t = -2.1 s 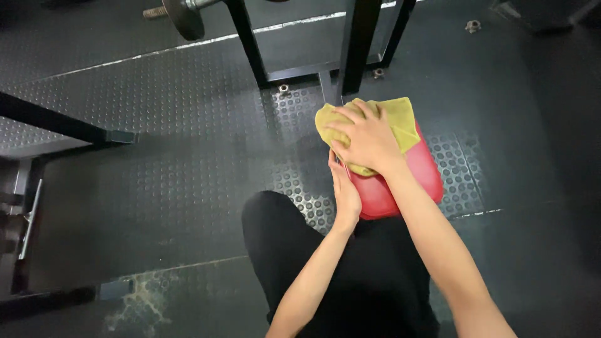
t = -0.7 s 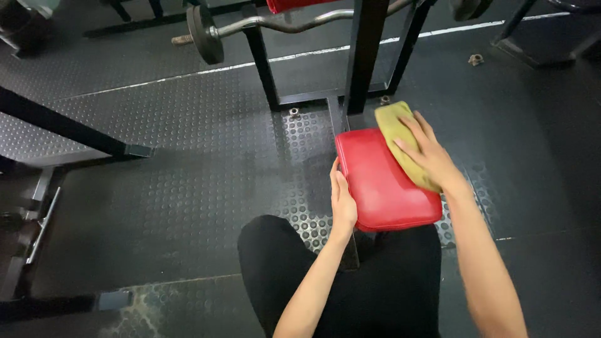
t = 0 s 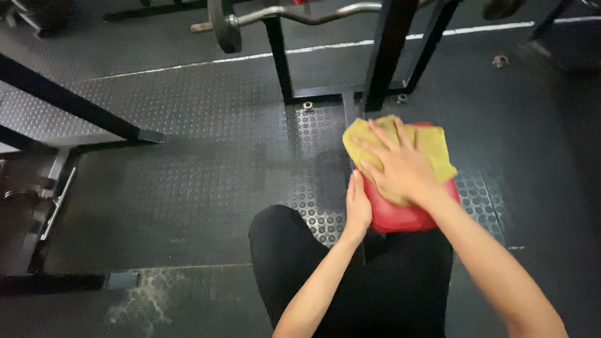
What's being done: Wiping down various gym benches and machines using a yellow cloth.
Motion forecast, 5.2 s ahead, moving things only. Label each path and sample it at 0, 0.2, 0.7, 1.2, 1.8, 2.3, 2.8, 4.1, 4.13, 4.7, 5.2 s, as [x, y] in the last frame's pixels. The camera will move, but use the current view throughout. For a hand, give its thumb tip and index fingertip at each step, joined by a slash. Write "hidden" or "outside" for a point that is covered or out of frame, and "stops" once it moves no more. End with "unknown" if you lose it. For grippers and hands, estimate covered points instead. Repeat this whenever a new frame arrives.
yellow cloth: [399, 156] [401, 144] [422, 192] [416, 147] [419, 175] [417, 138] [445, 211] [438, 255] [434, 267] outside outside
left hand: [359, 168]/[358, 167] [364, 167]/[345, 149] [383, 157]/[377, 126] [375, 155]/[372, 128] [374, 154]/[351, 137] [403, 168]/[396, 142] [395, 163]/[396, 140] [387, 189]/[385, 160] [381, 206]/[374, 181] [119, 285]/[145, 285] outside
right hand: [364, 163]/[359, 145] [365, 141]/[364, 123] [392, 195]/[391, 169] [405, 132]/[405, 118] [390, 172]/[387, 146] [405, 132]/[406, 116] [433, 213]/[471, 194] [449, 225]/[460, 222] [444, 238]/[454, 245] [128, 307]/[181, 315] outside

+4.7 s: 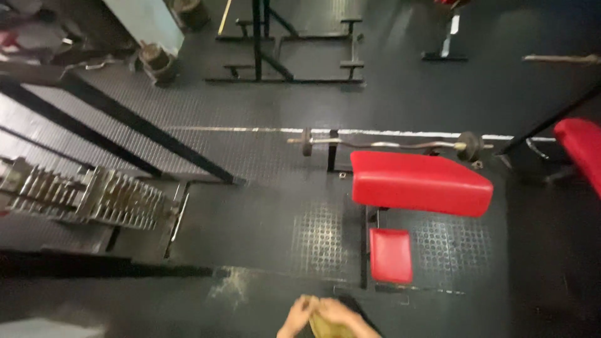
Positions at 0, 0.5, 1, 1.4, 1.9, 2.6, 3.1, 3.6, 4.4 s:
yellow cloth: [326, 321] [294, 249] [281, 166] [259, 118] [226, 74] [181, 8] outside outside outside
left hand: [316, 303]/[315, 302] [279, 228]/[277, 237] [268, 164]/[275, 171] [252, 117]/[253, 122] [218, 74]/[222, 78] [176, 30]/[179, 34] outside outside outside
right hand: [314, 307]/[318, 310] [284, 233]/[283, 240] [269, 151]/[270, 163] [254, 104]/[256, 113] [228, 60]/[225, 73] outside outside outside outside

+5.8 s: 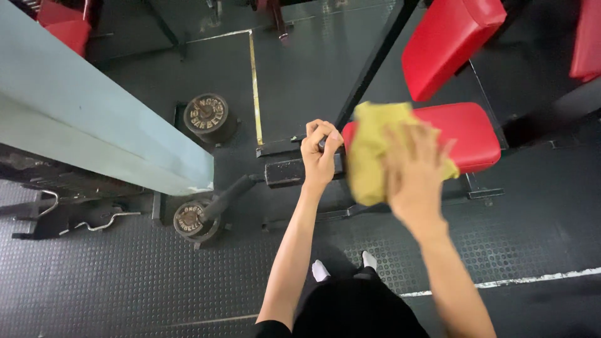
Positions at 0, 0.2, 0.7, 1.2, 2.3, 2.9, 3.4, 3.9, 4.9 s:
yellow cloth: [394, 152] [452, 127] [401, 148] [400, 141] [452, 127] [468, 136] [481, 125] [480, 140] [297, 292]
left hand: [336, 129]/[338, 146] [339, 137]/[341, 142] [339, 127]/[340, 142] [338, 128]/[339, 141] [410, 175]/[401, 141] [398, 158]/[400, 142] [392, 149]/[397, 144] [389, 152]/[393, 151] [277, 321]/[240, 314]
right hand: [388, 160]/[384, 127] [445, 119]/[455, 84] [345, 175]/[363, 136] [346, 148]/[354, 126] [405, 138]/[403, 113] [434, 172]/[443, 146] [465, 144]/[466, 138] [478, 167]/[465, 164] [300, 273]/[297, 274]

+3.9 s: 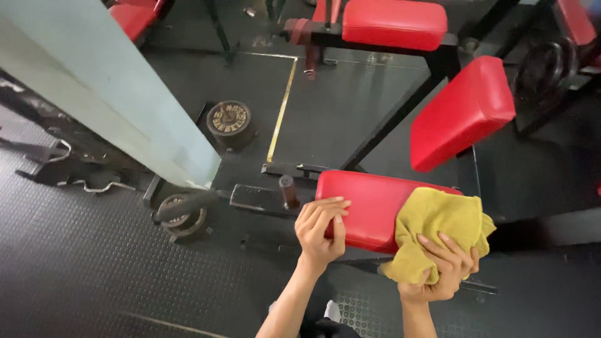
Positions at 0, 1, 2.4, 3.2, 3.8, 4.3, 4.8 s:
yellow cloth: [439, 235] [221, 328] [15, 300] outside outside outside outside
left hand: [339, 215]/[344, 216] outside/[145, 332] [25, 310]/[28, 299] outside outside outside outside
right hand: [428, 263]/[420, 254] [231, 308]/[228, 308] [5, 312]/outside outside outside outside outside

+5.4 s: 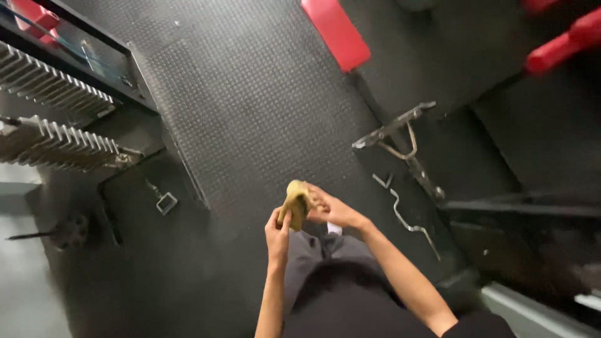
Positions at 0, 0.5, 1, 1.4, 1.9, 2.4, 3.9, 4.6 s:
yellow cloth: [297, 204] [275, 123] [252, 57] outside outside outside outside outside
left hand: [290, 211]/[291, 208] [249, 115]/[247, 107] [245, 53]/[244, 44] outside outside outside outside outside
right hand: [308, 216]/[305, 187] [300, 118]/[297, 112] [255, 58]/[275, 36] outside outside outside outside outside

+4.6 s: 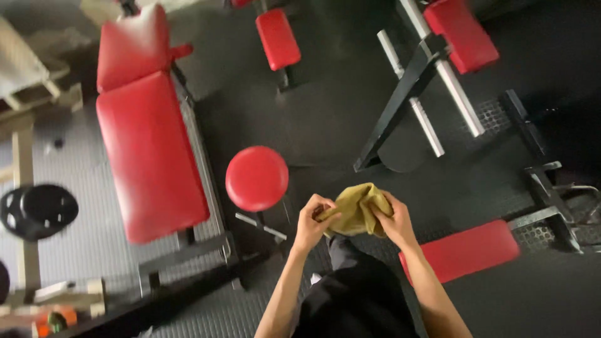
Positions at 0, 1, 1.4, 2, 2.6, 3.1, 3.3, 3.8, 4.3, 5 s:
yellow cloth: [357, 210] [429, 18] [415, 29] [417, 40] [435, 86] [431, 77] [433, 88] [411, 43] [403, 41] [395, 47]
left hand: [342, 217]/[336, 208] [408, 31]/[415, 19] [392, 25]/[434, 4] [400, 49]/[429, 17] [428, 13]/[429, 6] [429, 19]/[427, 22] [429, 15]/[424, 16] [417, 7]/[428, 0] outside [407, 16]/[400, 19]
right hand: [369, 207]/[371, 195] [409, 37]/[429, 35] [402, 51]/[432, 39] [408, 49]/[439, 32] [405, 109]/[452, 73] [417, 91]/[446, 56] [428, 92]/[449, 80] [394, 33]/[420, 9] [384, 26]/outside [383, 22]/[409, 31]

